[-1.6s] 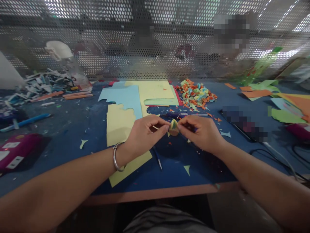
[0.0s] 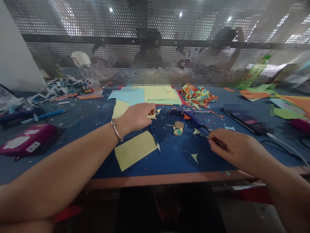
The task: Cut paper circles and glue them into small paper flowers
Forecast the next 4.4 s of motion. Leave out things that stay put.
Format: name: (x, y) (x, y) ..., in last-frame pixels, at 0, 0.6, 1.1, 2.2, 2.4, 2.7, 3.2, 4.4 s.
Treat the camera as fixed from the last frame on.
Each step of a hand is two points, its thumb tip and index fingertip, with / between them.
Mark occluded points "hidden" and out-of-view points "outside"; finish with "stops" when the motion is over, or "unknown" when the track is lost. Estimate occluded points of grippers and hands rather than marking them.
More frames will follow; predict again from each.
dark thread snips: (213, 138) (214, 135) (215, 134) (213, 135) (213, 135) (215, 132) (193, 112) (181, 112)
small yellow paper sheet: (136, 150) (136, 150) (136, 150) (136, 150) (132, 152) (135, 142) (162, 137) (160, 122)
left hand: (149, 119)/(152, 116) (150, 140)/(142, 131) (152, 147)/(147, 133) (153, 148)/(145, 135) (151, 148)/(146, 138) (147, 136)/(152, 127) (175, 129)/(168, 115) (167, 112)/(161, 114)
right hand: (210, 143)/(212, 145) (219, 134)/(218, 140) (220, 134)/(219, 137) (216, 136)/(215, 140) (217, 136)/(215, 140) (220, 134)/(218, 139) (185, 119)/(186, 120) (182, 111)/(186, 124)

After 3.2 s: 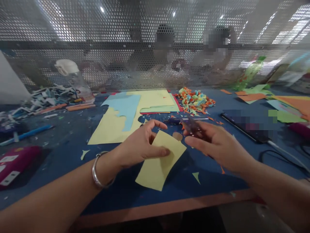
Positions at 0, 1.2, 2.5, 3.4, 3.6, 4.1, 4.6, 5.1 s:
dark thread snips: (193, 129) (180, 127) (180, 131) (180, 131) (180, 131) (180, 131) stops
small yellow paper sheet: (160, 160) (157, 135) (160, 137) (160, 138) (160, 138) (160, 142) (160, 144) (160, 147)
left hand: (174, 151)/(166, 130) (164, 128)/(158, 129) (168, 130)/(161, 134) (169, 130)/(161, 135) (170, 130)/(161, 136) (169, 131)/(165, 136) (172, 134)/(165, 138) (172, 138)/(168, 141)
right hand: (184, 138)/(186, 136) (181, 127)/(185, 139) (182, 131)/(188, 143) (182, 132)/(187, 143) (181, 131)/(187, 144) (182, 132)/(189, 144) (181, 133)/(192, 145) (180, 134)/(194, 145)

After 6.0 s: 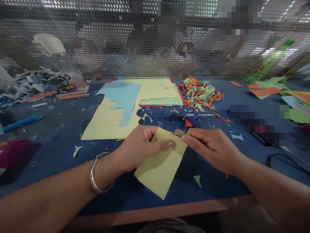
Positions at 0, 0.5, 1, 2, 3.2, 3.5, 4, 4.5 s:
dark thread snips: (180, 136) (179, 136) (178, 137) (176, 140) (175, 141) (176, 137) (188, 124) (187, 126)
small yellow paper sheet: (161, 162) (162, 166) (162, 169) (162, 176) (162, 178) (143, 158) (114, 158) (114, 158)
left hand: (178, 144)/(173, 146) (180, 146)/(174, 149) (180, 147)/(174, 152) (182, 152)/(176, 157) (182, 157)/(178, 159) (167, 145)/(162, 147) (165, 137)/(166, 132) (164, 129)/(167, 131)
right hand: (183, 140)/(198, 151) (182, 140)/(198, 151) (180, 141)/(196, 152) (178, 143)/(193, 153) (176, 144)/(189, 154) (181, 135)/(194, 148) (187, 127)/(193, 138) (187, 126)/(196, 138)

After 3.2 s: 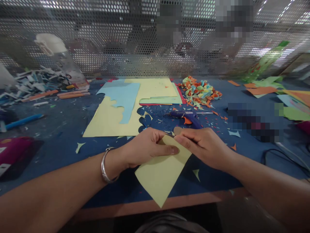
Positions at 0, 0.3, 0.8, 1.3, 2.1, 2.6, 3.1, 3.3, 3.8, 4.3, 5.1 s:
dark thread snips: (174, 136) (175, 132) (184, 119) (182, 118) (174, 150) (180, 164) stops
small yellow paper sheet: (163, 169) (144, 151) (118, 148) stops
thin yellow paper strip: hidden (168, 133) (168, 133) (169, 129) (165, 116) (168, 125) (169, 123) (170, 124) (171, 128) (172, 135) (175, 136)
left hand: (182, 151)/(177, 153) (167, 140)/(163, 143) (165, 133)/(166, 129) (164, 125)/(166, 128) (168, 121)/(164, 119) (173, 129)/(169, 128) (170, 127)/(171, 130) (169, 129)/(171, 131) (178, 132)/(171, 136) (177, 138)/(175, 144) (179, 143)/(176, 145)
right hand: (175, 139)/(188, 149) (180, 131)/(193, 143) (186, 123)/(192, 134) (186, 122)/(194, 134) (169, 159)/(176, 150) (173, 159)/(177, 152) (174, 142)/(168, 140) (172, 144)/(164, 144) (178, 140)/(174, 142) (174, 137)/(175, 134) (174, 138)/(179, 129)

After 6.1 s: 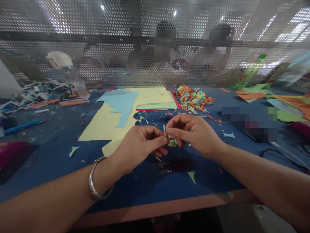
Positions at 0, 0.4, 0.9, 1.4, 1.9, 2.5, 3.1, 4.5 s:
thin yellow paper strip: (165, 131) (165, 132) (166, 133) (166, 135) (167, 138) (168, 135) (167, 138) (163, 123)
left hand: (174, 139)/(167, 142) (172, 140)/(166, 144) (172, 142)/(167, 147) (172, 143)/(167, 147) (172, 143)/(168, 150) (171, 145)/(169, 151) (169, 145)/(169, 150) (168, 126)/(158, 122)

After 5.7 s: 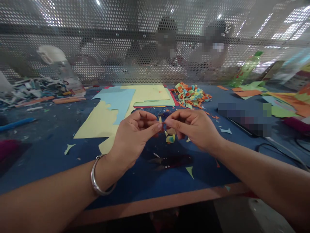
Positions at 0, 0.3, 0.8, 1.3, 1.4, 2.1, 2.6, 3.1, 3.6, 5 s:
thin yellow paper strip: (161, 120) (163, 125) (165, 131) (164, 126) (164, 127) (166, 128) (164, 125) (164, 128) (142, 109) hidden
thin blue pen-shaped tool: (154, 151) (154, 151) (154, 151) (154, 151) (154, 151) (154, 151) (154, 151) (154, 151) (154, 151) (155, 125)
left hand: (165, 123)/(154, 121) (167, 130)/(157, 123) (169, 135)/(160, 125) (167, 131)/(159, 125) (168, 132)/(160, 126) (167, 129)/(161, 129) (168, 129)/(160, 128) (170, 131)/(161, 125) (146, 105)/(133, 98) (163, 129)/(160, 126)
right hand: (165, 123)/(166, 126) (164, 124)/(166, 127) (162, 127)/(166, 129) (164, 124)/(167, 128) (164, 124)/(167, 128) (165, 123)/(168, 127) (166, 123)/(167, 128) (163, 127)/(166, 130) (160, 135)/(161, 137) (171, 133)/(172, 135)

